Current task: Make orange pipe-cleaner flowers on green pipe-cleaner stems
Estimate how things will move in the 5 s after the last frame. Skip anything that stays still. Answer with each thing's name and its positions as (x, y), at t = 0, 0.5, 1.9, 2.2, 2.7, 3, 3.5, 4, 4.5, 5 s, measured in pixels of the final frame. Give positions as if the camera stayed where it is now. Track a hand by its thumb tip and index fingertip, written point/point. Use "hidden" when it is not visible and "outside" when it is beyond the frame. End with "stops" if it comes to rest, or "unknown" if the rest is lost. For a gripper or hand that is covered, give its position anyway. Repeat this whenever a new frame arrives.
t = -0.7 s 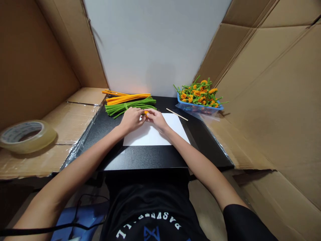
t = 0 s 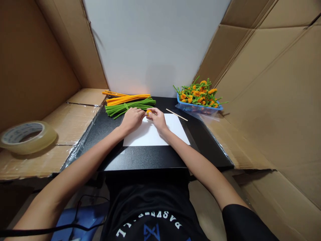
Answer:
orange pipe-cleaner flower with green stem: (148, 112) (149, 116) (147, 122) (146, 120) (146, 122) (146, 123) (149, 116) (148, 112) (149, 112) (146, 114)
left hand: (146, 114)/(145, 117) (145, 115)/(146, 118) (143, 118)/(144, 120) (143, 116)/(142, 119) (144, 117)/(143, 120) (143, 118)/(143, 120) (143, 108)/(140, 102) (151, 112)/(147, 111) (149, 116)/(146, 111) (149, 116)/(145, 113)
right hand: (148, 111)/(147, 110) (147, 118)/(149, 116) (146, 118)/(145, 123) (145, 124)/(145, 120) (145, 128)/(144, 123) (145, 127)/(144, 125) (147, 113)/(147, 116) (147, 110)/(149, 108) (148, 111)/(148, 114) (147, 115)/(145, 113)

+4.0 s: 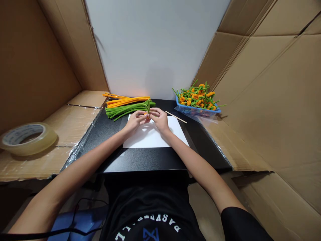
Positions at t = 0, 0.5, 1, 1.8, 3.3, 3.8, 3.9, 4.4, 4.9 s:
right hand: (146, 112)/(148, 110) (147, 113)/(148, 116) (146, 117)/(145, 115) (151, 114)/(151, 111) (149, 116)/(147, 115) (149, 118)/(148, 120) (149, 117)/(148, 121) (149, 117)/(148, 119) (150, 113)/(147, 117)

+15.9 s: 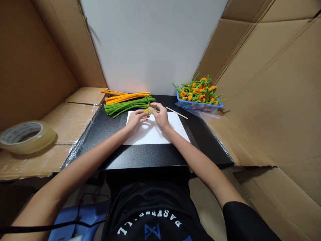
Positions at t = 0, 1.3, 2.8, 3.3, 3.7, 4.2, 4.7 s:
left hand: (150, 113)/(148, 112) (147, 111)/(143, 112) (147, 111)/(143, 109) (148, 111)/(143, 109) (149, 112)/(143, 108) (149, 111)/(142, 111) (148, 111)/(141, 113)

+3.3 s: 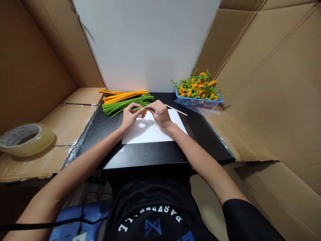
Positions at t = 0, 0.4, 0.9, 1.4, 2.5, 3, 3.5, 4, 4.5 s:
right hand: (147, 108)/(144, 110) (148, 106)/(145, 108) (147, 106)/(145, 106) (147, 108)/(144, 110) (145, 107)/(146, 111) (147, 108)/(151, 111) (145, 107)/(145, 110) stops

